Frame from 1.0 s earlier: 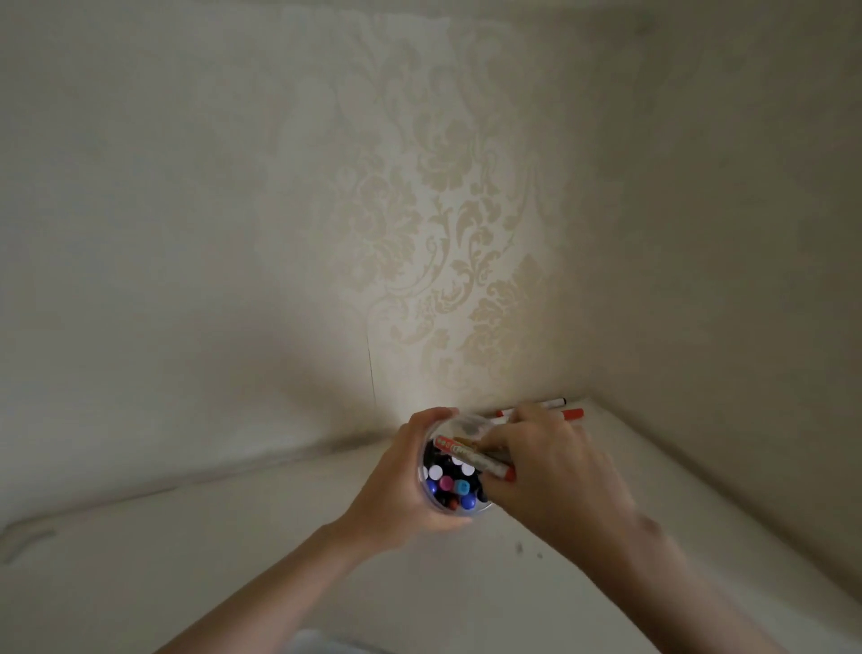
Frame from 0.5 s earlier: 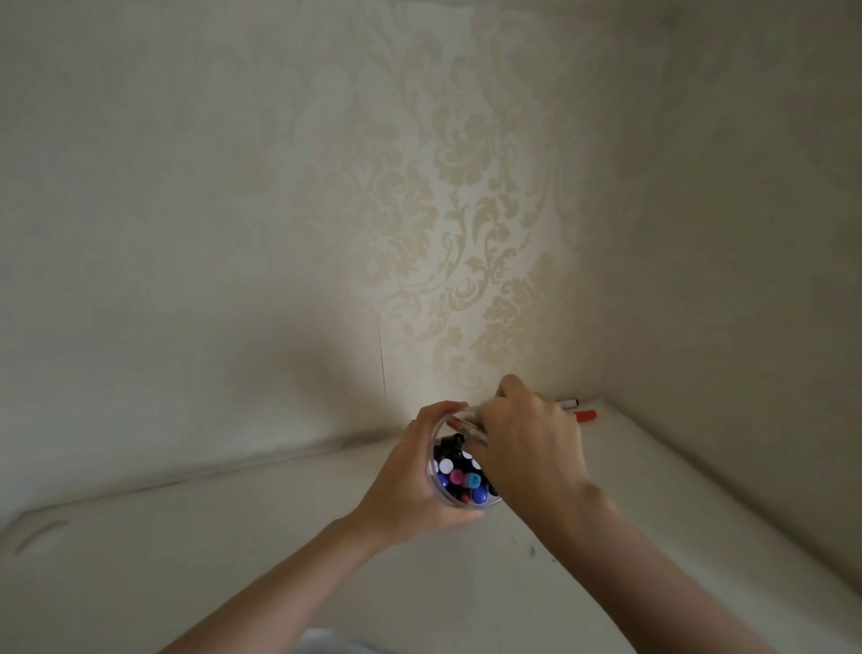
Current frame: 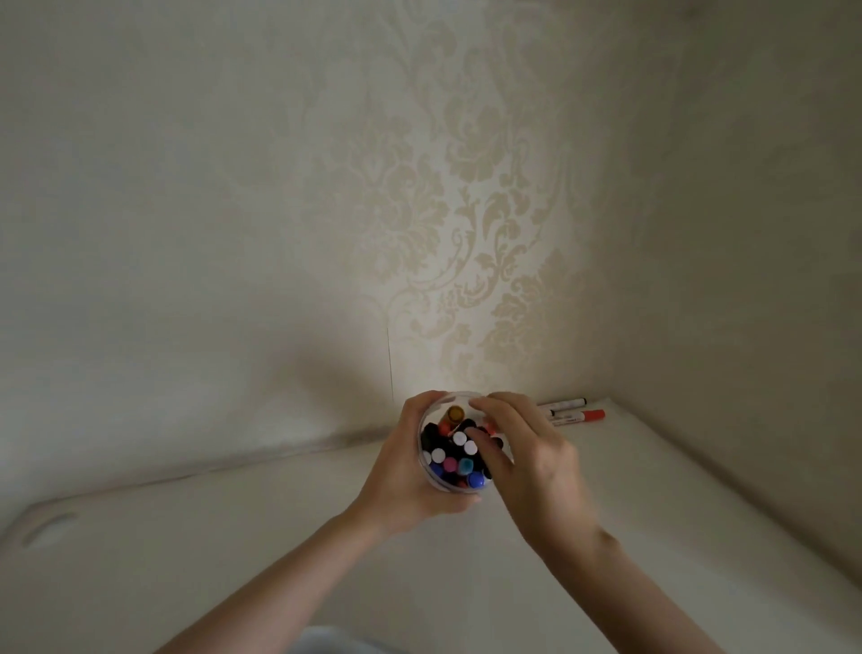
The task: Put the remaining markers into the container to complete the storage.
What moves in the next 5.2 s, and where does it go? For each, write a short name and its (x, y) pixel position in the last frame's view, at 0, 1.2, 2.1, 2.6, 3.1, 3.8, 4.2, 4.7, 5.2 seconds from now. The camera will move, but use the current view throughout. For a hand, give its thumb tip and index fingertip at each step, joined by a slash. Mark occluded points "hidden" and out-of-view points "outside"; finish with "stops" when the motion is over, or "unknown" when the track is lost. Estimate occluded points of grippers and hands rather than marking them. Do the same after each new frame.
bunch of orange and gold markers: (453, 419) (437, 404) (438, 423) (436, 419) (433, 421) (434, 405) (439, 411) (452, 427) (443, 417)
white marker with black cap: hidden (527, 439) (484, 409) (452, 407) (449, 407) (452, 393) (457, 399) (459, 403) (461, 408)
white marker with red cap: (574, 418) hidden (605, 452) (543, 388) (488, 416) (471, 394) (477, 402) (487, 414) hidden
white marker with red and black ends: (556, 406) (556, 406) (556, 406) (556, 406) (556, 406) (554, 407) (554, 409) (479, 396) (431, 418)
left hand: (474, 495)/(449, 400) (464, 471)/(437, 383) (480, 490)/(450, 399) (464, 488)/(435, 399) (466, 489)/(433, 398) (467, 469)/(436, 383) (466, 478)/(441, 388) (486, 489)/(458, 401) (478, 491)/(440, 396)
right hand: (483, 430)/(477, 408) (553, 446)/(540, 428) (514, 452)/(501, 411) (533, 331)/(513, 337) (474, 415)/(479, 410) (540, 435)/(523, 410) (544, 420)/(540, 411) (496, 393)/(504, 381) (504, 411)/(503, 405)

